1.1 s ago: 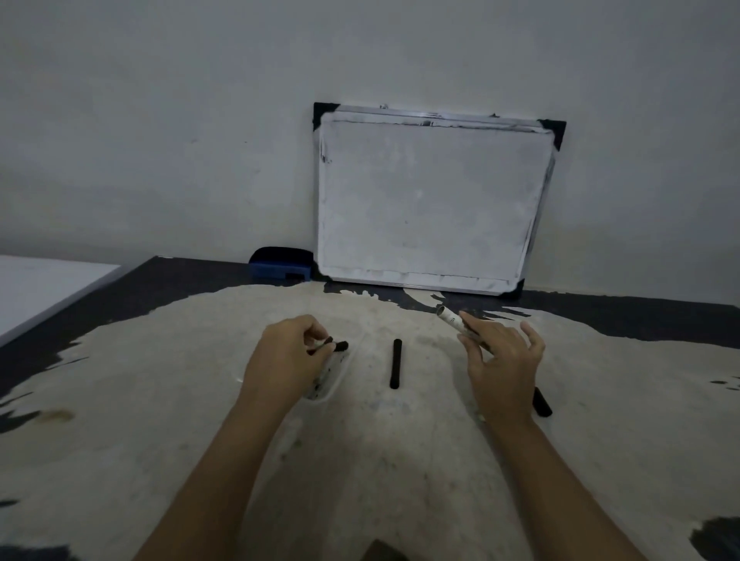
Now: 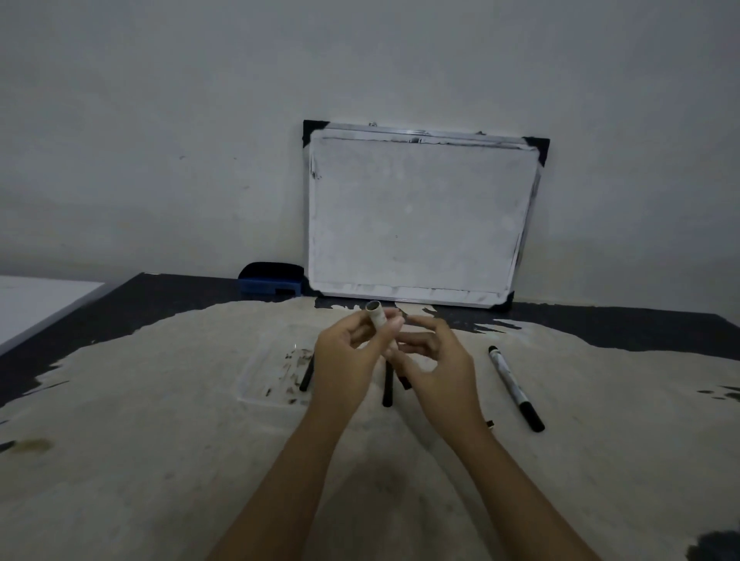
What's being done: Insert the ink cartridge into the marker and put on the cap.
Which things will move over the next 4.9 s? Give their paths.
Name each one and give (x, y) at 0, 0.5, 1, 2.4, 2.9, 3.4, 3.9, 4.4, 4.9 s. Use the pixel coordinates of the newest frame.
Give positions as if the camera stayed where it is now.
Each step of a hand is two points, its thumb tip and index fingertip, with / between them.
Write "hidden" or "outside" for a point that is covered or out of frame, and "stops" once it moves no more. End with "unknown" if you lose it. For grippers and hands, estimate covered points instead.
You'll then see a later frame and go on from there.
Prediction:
white marker with black cap: (391, 346) (359, 319) (389, 343) (409, 343) (406, 353) (411, 357) (408, 356) (401, 349) (384, 372)
black ink cartridge: (388, 383) (393, 379) (460, 289) hidden hidden hidden hidden hidden hidden
small white marker end cap: (489, 425) (489, 425) (489, 425) (489, 425) (474, 433) (447, 325) (436, 326) (421, 324) (385, 304)
left hand: (398, 321)/(397, 307) (352, 299)/(356, 286) (415, 316)/(417, 302) (438, 330)/(434, 310) (433, 345)/(431, 325) (436, 350)/(438, 334) (434, 346)/(435, 333) (426, 336)/(431, 336) (396, 318)/(407, 321)
right hand: (385, 345)/(403, 316) (377, 377)/(378, 373) (471, 298)/(460, 286) (441, 319)/(422, 296) (466, 446)/(465, 426) (456, 311)/(452, 315) (444, 315)/(439, 317) (433, 325)/(420, 314) (389, 372)/(387, 348)

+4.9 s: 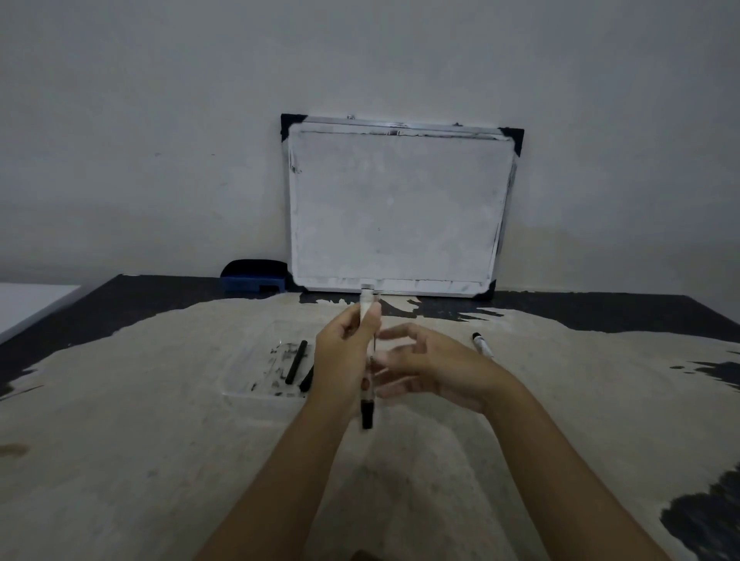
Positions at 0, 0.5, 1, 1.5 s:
white marker with black cap: (368, 359) (475, 359) (471, 363) hidden
small white marker end cap: (367, 291) (459, 318) (458, 330) (462, 331)
left hand: (378, 305)/(389, 307) (415, 346)/(408, 327) (411, 357)/(414, 340) (405, 359)/(401, 332)
right hand: (373, 358)/(371, 337) (472, 355)/(486, 362) (470, 355)/(502, 355) (444, 346)/(470, 325)

